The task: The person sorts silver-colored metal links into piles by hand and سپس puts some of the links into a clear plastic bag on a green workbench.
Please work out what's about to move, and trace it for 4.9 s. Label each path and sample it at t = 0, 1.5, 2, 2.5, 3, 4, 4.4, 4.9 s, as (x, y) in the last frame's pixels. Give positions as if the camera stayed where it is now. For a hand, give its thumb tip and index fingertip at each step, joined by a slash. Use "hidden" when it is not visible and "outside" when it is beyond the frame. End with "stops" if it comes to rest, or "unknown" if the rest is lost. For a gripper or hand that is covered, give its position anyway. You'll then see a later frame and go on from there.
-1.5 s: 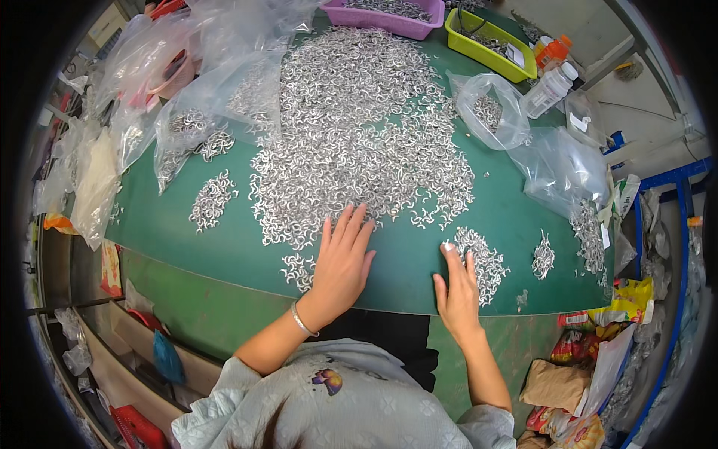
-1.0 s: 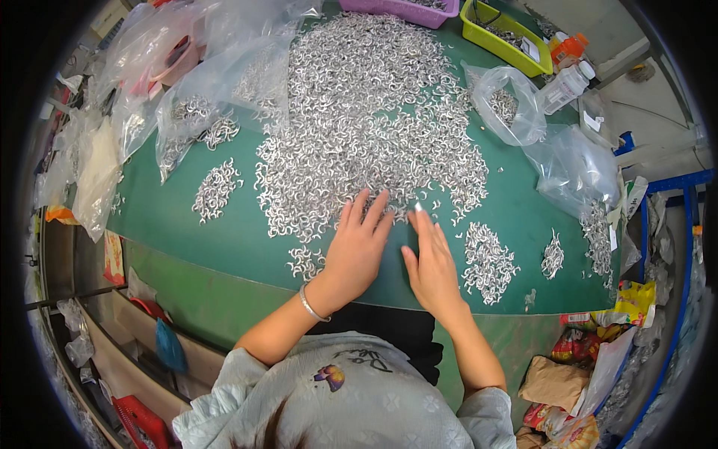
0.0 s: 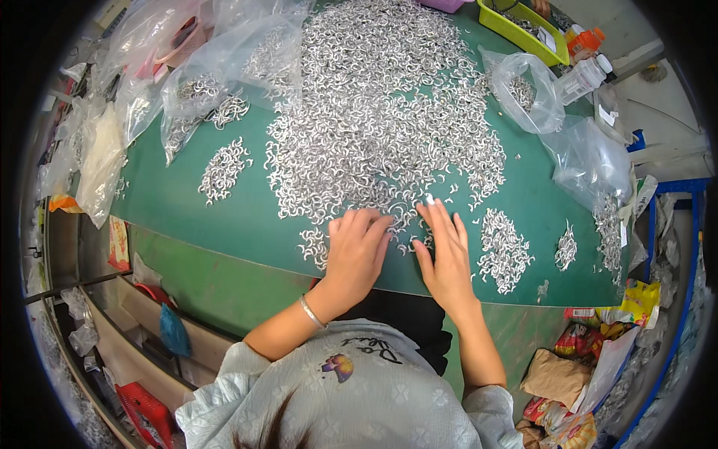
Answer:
curved silver metal link: hidden (382, 206) (373, 215) (351, 225) (356, 225) (348, 223) (338, 222) (339, 219)
left hand: (385, 238)/(391, 220) (375, 214)/(382, 196) (363, 215)/(375, 212) (351, 229)/(362, 216) (347, 228)/(355, 218) (341, 223)/(349, 215) (330, 223)/(340, 213) (332, 221)/(342, 212)
right hand: (419, 242)/(429, 206) (407, 221)/(414, 189) (396, 178)/(396, 154) (394, 182)/(390, 159) (371, 206)/(359, 172) (368, 200)/(359, 172) (387, 181)/(382, 165) (395, 174)/(393, 159)

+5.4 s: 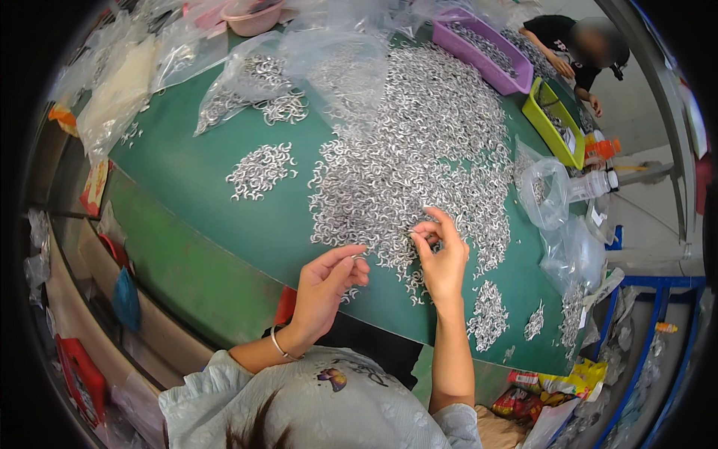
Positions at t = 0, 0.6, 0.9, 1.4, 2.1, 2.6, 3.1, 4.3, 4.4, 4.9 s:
curved silver metal link: (358, 257) (362, 265) (367, 266) (365, 257) (368, 265) (363, 254) (285, 207) hidden hidden hidden
thin silver metal link: hidden hidden hidden (458, 236) (534, 320) (534, 315) (533, 307) hidden hidden hidden
left hand: (348, 260)/(363, 249) (357, 268)/(371, 256) (357, 270)/(371, 257) (355, 263)/(369, 249) (365, 269)/(375, 256) (364, 261)/(372, 244) (280, 210)/(290, 199) (367, 303)/(378, 289) (362, 299)/(373, 287) (396, 284)/(408, 275)
right hand: (414, 234)/(424, 209) (414, 231)/(414, 209) (410, 233)/(407, 213) (450, 245)/(459, 228) (528, 323)/(538, 317) (527, 317)/(537, 307) (528, 311)/(537, 301) (453, 321)/(463, 303) (427, 312)/(443, 288) (428, 310)/(433, 289)

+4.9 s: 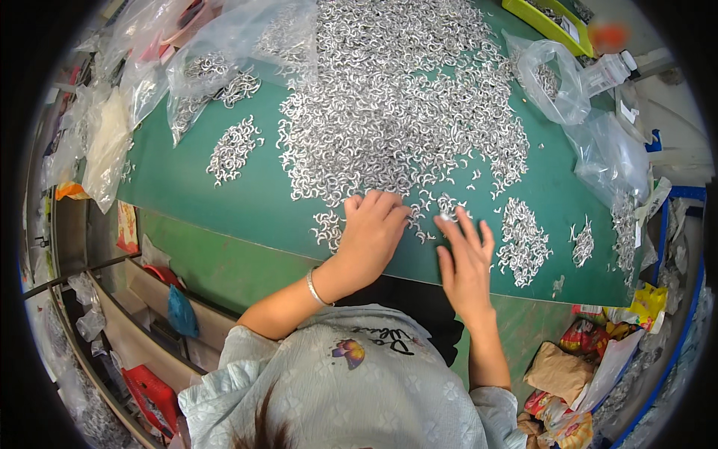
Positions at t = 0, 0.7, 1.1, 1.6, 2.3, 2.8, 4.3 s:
left hand: (402, 223)/(410, 210) (409, 245)/(412, 232) (400, 230)/(405, 217) (422, 270)/(428, 240) (413, 260)/(421, 245) (419, 261)/(425, 245) (404, 257)/(411, 240)
right hand: (446, 246)/(444, 221) (436, 272)/(437, 248) (429, 275)/(433, 247) (439, 258)/(439, 230) (446, 265)/(453, 239) (452, 258)/(456, 231) (427, 258)/(436, 226)

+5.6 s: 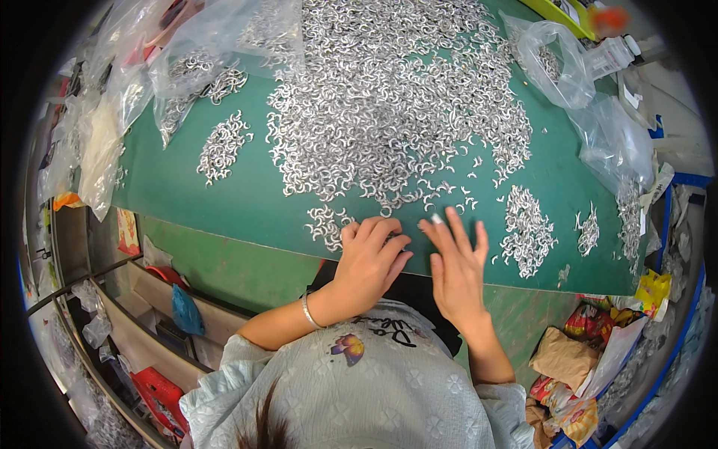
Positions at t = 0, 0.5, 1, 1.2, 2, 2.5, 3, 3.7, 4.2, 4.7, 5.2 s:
left hand: (404, 259)/(410, 240) (398, 253)/(405, 239) (400, 252)/(408, 235) (406, 252)/(413, 232) (409, 220)/(422, 201) (418, 219)/(433, 197) (416, 224)/(429, 207) (417, 239)/(429, 212) (413, 249)/(425, 229) (407, 249)/(418, 231) (384, 249)/(397, 231)
right hand: (433, 254)/(433, 222) (440, 249)/(441, 214) (442, 256)/(448, 222) (436, 258)/(440, 225) (458, 228)/(475, 195) (436, 251)/(441, 230) (448, 218)/(452, 190) (449, 210)/(445, 187) (452, 212)/(450, 188) (450, 222)/(447, 199) (428, 262)/(423, 233)

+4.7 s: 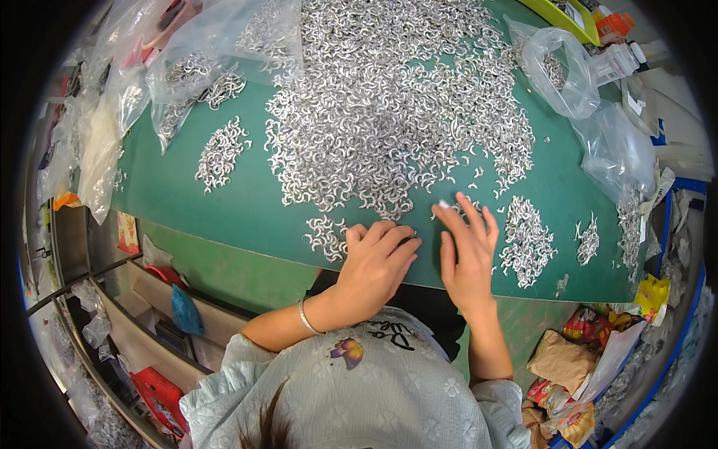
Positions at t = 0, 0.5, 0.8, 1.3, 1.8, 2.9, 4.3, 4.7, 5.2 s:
small handful of silver metal links: hidden hidden (386, 250) (379, 251) (381, 268) (204, 183) (411, 279) hidden hidden
left hand: (406, 258)/(418, 241) (383, 258)/(396, 241) (339, 248)/(344, 229) (330, 266)/(334, 255) (367, 251)/(402, 273) (190, 171)/(198, 156) (417, 263)/(437, 251) (501, 201)/(507, 189) (495, 230)/(514, 204)
right hand: (449, 233)/(447, 210) (427, 272)/(422, 243) (403, 281)/(405, 243) (381, 276)/(381, 236) (392, 285)/(384, 252) (412, 260)/(408, 236) (497, 268)/(530, 245) (539, 259)/(565, 239) (550, 258)/(568, 238)

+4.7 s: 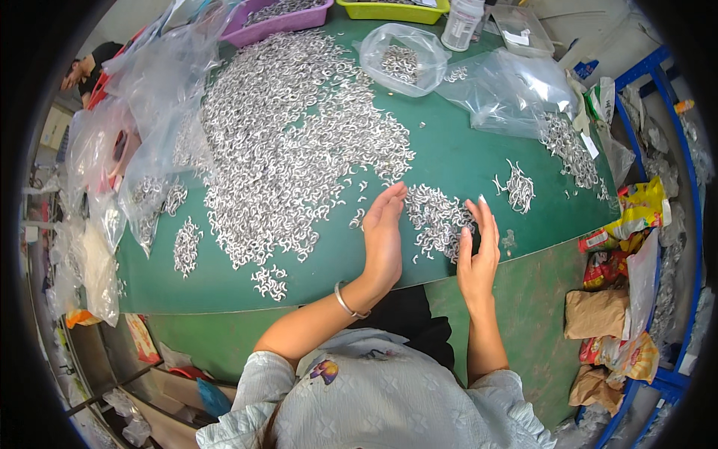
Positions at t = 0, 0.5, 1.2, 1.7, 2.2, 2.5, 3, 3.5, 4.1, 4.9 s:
pile of silver metal links: (436, 222) (440, 224) (460, 216) (457, 214) (451, 205) (449, 208) (469, 205) stops
left hand: (395, 198)/(403, 185) (407, 224)/(413, 195) (455, 217)/(455, 190) (430, 233)/(436, 202) (415, 246)/(419, 212) (385, 235)/(381, 205) (357, 270)/(345, 236) (274, 287)/(260, 270) (293, 285)/(335, 291) (283, 276)/(334, 282)
right hand: (466, 229)/(482, 198) (481, 223)/(492, 197) (478, 216)/(484, 192) (437, 252)/(476, 207) (435, 222)/(470, 178) (428, 229)/(453, 185) (415, 231)/(424, 192) (305, 284)/(290, 252) (293, 284)/(270, 262) (296, 289)/(268, 269)

